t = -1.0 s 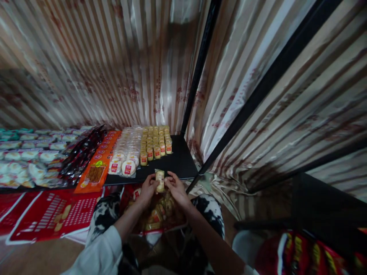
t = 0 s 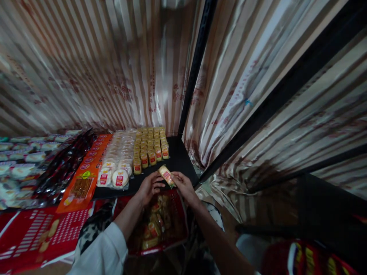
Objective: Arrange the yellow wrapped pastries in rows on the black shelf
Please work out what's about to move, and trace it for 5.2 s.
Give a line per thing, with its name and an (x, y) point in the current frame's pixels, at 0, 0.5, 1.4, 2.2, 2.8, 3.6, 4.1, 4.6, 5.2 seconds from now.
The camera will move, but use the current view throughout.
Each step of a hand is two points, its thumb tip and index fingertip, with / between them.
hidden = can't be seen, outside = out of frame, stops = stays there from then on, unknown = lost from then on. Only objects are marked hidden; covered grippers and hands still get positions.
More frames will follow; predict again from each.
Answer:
yellow wrapped pastry: (167, 176) (169, 169) (174, 136) (168, 133) stops
left hand: (157, 172)/(162, 175) (165, 173)/(164, 172) (172, 150)/(176, 144) (171, 145)/(172, 138) (174, 145)/(174, 136) (155, 231)/(161, 225) unknown
right hand: (170, 176)/(169, 175) (173, 171)/(176, 167) (176, 138)/(176, 134) (170, 135)/(170, 132) (170, 137)/(171, 133) (161, 203)/(158, 200) (155, 226)/(150, 218) (155, 222)/(151, 216) (164, 195)/(163, 187)

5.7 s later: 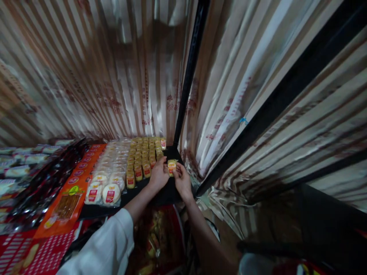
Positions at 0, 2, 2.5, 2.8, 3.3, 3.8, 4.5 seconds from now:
yellow wrapped pastry: (171, 167) (163, 145) stops
left hand: (165, 169)/(168, 159) (175, 175)/(180, 171) (160, 267)/(171, 270) (133, 234)/(138, 228) unknown
right hand: (174, 170)/(175, 163) (174, 157)/(173, 153) (158, 231)/(152, 226) (144, 232)/(139, 227) unknown

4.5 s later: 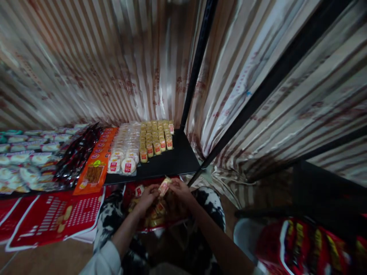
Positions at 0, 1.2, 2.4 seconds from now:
yellow wrapped pastry: (165, 186) (182, 132) (172, 125)
left hand: (161, 192)/(161, 187) (177, 138)/(182, 131) (175, 131)/(176, 132)
right hand: (167, 184)/(168, 184) (183, 136)/(184, 133) (175, 134)/(174, 129)

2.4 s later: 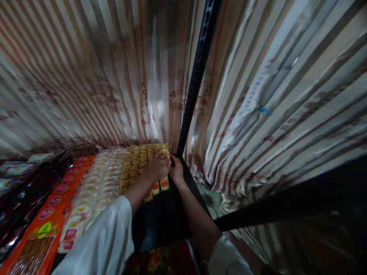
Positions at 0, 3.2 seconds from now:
yellow wrapped pastry: (165, 154) (167, 171)
left hand: (170, 162)/(170, 162) (160, 266)/(160, 245)
right hand: (170, 163)/(169, 155) outside/(160, 272)

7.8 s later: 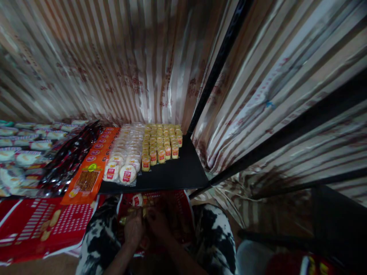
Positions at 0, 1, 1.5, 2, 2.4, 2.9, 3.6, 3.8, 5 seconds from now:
yellow wrapped pastry: hidden (178, 189) (183, 178) (190, 160) (184, 146) (183, 144) stops
left hand: (140, 219)/(143, 210) (177, 192)/(173, 186) (182, 173)/(178, 166) (187, 159)/(186, 151) (190, 159)/(187, 153) (189, 157)/(184, 152) (186, 157)/(183, 153) (186, 158)/(184, 154) (143, 218)/(145, 216)
right hand: (148, 215)/(144, 211) (183, 186)/(183, 184) (189, 184)/(189, 177) (189, 164)/(190, 157) (184, 149)/(185, 144) (183, 147)/(185, 143) (182, 148)/(182, 144) (182, 148)/(184, 143) (153, 215)/(146, 207)

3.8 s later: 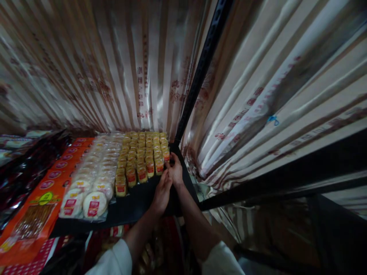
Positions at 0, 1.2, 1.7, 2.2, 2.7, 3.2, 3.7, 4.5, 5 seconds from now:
yellow wrapped pastry: hidden hidden hidden hidden (137, 244) (152, 244) (158, 221) (173, 165) (169, 160)
left hand: (170, 177)/(169, 169) (116, 260)/(121, 255) (126, 252)/(131, 249) (126, 249)/(130, 244) (128, 274)/(133, 258) (143, 262)/(139, 237) (151, 224)/(152, 202) (165, 184)/(166, 176) (164, 181)/(166, 173)
right hand: (167, 161)/(170, 153) (129, 254)/(122, 243) (131, 243)/(127, 230) (131, 241)/(131, 233) (135, 254)/(139, 246) (154, 257)/(153, 240) (162, 228)/(161, 210) (173, 167)/(174, 162) (168, 164)/(170, 159)

